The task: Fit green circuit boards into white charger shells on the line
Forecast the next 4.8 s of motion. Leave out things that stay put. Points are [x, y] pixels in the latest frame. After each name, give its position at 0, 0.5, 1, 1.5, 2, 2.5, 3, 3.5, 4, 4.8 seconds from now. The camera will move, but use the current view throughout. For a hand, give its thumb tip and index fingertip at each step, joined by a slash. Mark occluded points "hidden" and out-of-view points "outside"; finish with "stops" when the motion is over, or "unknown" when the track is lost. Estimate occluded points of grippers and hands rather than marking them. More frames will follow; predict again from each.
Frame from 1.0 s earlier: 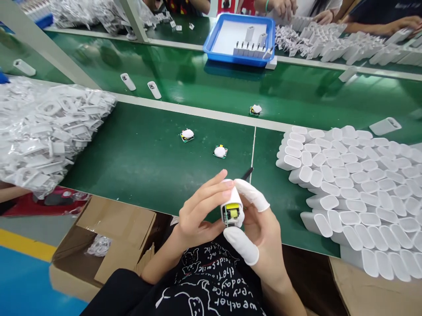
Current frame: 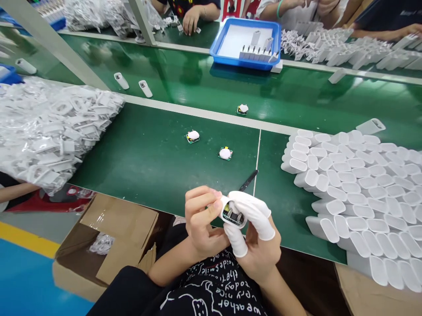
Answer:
white charger shell: [233, 212] [226, 211] [220, 212] [228, 215] [231, 226] [229, 222] [204, 184] [174, 173] [191, 181] [211, 189]
green circuit board: [233, 214] [226, 215] [220, 217] [233, 221] [240, 233] [236, 224] [199, 183] [164, 172] [163, 183] [203, 194]
green circuit board: [243, 109] [243, 109] [243, 109] [243, 109] [243, 109] [243, 109] [243, 109] [165, 118] [190, 136] [190, 136]
left hand: [238, 216]/[226, 205] [232, 217]/[218, 208] [230, 214]/[211, 210] [232, 213]/[227, 218] [236, 227]/[241, 217] [238, 228]/[240, 206] [204, 190]/[196, 172] [165, 173]/[163, 164] [176, 189]/[150, 160] [201, 197]/[195, 176]
right hand: [228, 221]/[233, 201] [223, 219]/[231, 205] [218, 224]/[226, 213] [244, 213]/[235, 209] [247, 220]/[243, 230] [243, 219]/[239, 224] [195, 115]/[193, 111] [163, 122]/[163, 117] [178, 149]/[173, 157] [214, 193]/[199, 193]

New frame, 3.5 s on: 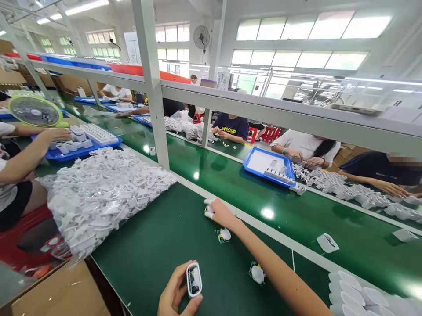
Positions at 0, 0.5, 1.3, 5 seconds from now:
white charger shell: [194, 279] outside outside [242, 226]
green circuit board: [194, 280] outside outside hidden
green circuit board: [208, 212] [225, 236] stops
left hand: [197, 286]/[192, 265] outside/[225, 296] outside outside
right hand: [203, 210]/[203, 205] [236, 275]/[224, 278] outside [336, 282]/[341, 275]

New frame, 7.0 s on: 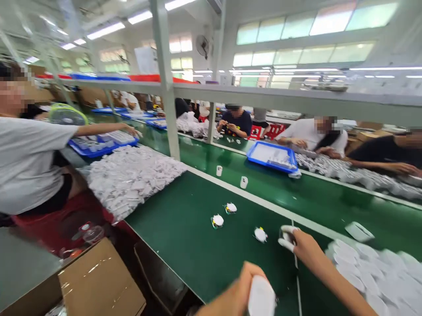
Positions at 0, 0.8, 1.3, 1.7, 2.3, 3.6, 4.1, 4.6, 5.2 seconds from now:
white charger shell: [262, 297] [264, 314] outside outside [277, 315] [268, 301] [266, 304] [268, 304] [271, 309]
green circuit board: [287, 237] outside outside outside outside [271, 302] [269, 304] [272, 305] [275, 311]
left hand: outside/[268, 287] outside/[274, 284] outside/[279, 292] outside/[282, 292] outside/[282, 292] [275, 310]/[263, 280] [278, 312]/[258, 281] [271, 307]/[262, 289] outside/[265, 289]
right hand: [279, 232]/[279, 235] outside outside outside outside/[274, 277] outside/[275, 290] outside/[283, 304] outside/[277, 302] outside/[274, 300]

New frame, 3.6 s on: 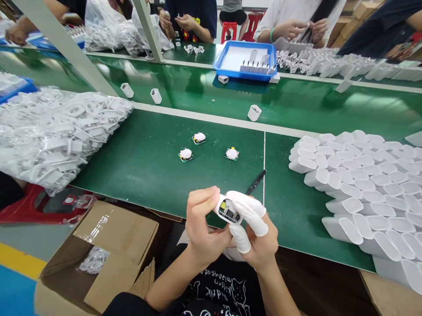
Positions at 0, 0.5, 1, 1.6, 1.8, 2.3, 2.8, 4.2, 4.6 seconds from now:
white charger shell: [228, 209] [224, 212] [228, 212] [233, 213] [236, 209] [200, 206] [209, 211] [223, 216] [215, 204]
green circuit board: [228, 212] [226, 214] [229, 213] [233, 216] [234, 211] [205, 205] [216, 213] [225, 220] [217, 209]
black tweezers: [256, 183] [256, 183] [256, 183] [256, 183] [256, 183] [253, 186] [249, 211] [252, 221] [266, 203]
left hand: [237, 211]/[221, 196] [238, 213]/[215, 199] [230, 214]/[220, 204] [238, 215]/[225, 202] [238, 210]/[228, 200] [229, 200]/[202, 198] [225, 205]/[215, 203] [231, 217]/[228, 213] [228, 209]/[220, 201]
right hand: [233, 224]/[233, 200] [227, 225]/[241, 208] [230, 223]/[236, 208] [232, 220]/[233, 207] [232, 216]/[231, 204] [259, 188]/[248, 185] [260, 216]/[255, 213] [260, 220]/[253, 214] [265, 203]/[257, 198]

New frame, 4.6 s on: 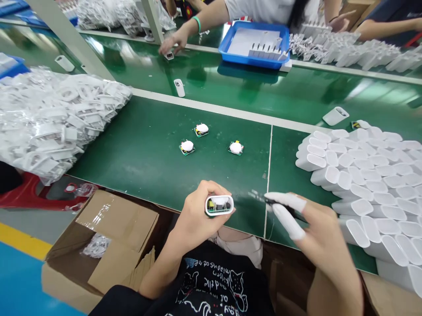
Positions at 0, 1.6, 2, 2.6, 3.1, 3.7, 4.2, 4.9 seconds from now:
white charger shell: [219, 205] [311, 71] [263, 93] stops
white charger shell: hidden hidden [290, 169] [256, 183] [217, 199] [227, 217] [233, 228] [235, 227]
green circuit board: [359, 125] [359, 125] [359, 125] [307, 104] [271, 138] hidden hidden hidden
black tweezers: [270, 201] [261, 183] stops
right hand: [271, 202]/[262, 196] [278, 114]/[284, 111] [291, 174]/[299, 187] [292, 113]/[295, 109] [269, 151]/[268, 146] [276, 260]/[277, 193] [241, 301]/[247, 245] [239, 276]/[241, 240]

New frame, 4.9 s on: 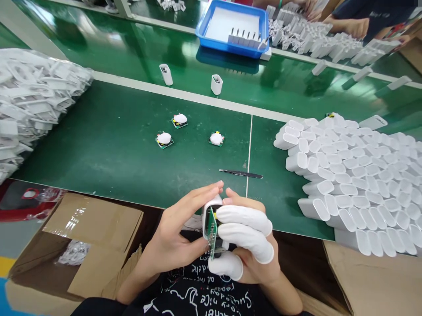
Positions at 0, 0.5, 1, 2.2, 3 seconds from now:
white charger shell: [212, 218] [213, 215] [225, 203] [216, 210] [218, 218]
green circuit board: [214, 233] [219, 219] [224, 204] [215, 211] [219, 222]
left hand: [212, 225]/[221, 191] [218, 221]/[222, 187] [226, 209]/[229, 186] [225, 207]/[211, 195] [234, 214]/[221, 207]
right hand: [210, 266]/[212, 231] [207, 243]/[215, 213] [215, 213]/[225, 181] [214, 220]/[223, 202] [219, 211]/[220, 207]

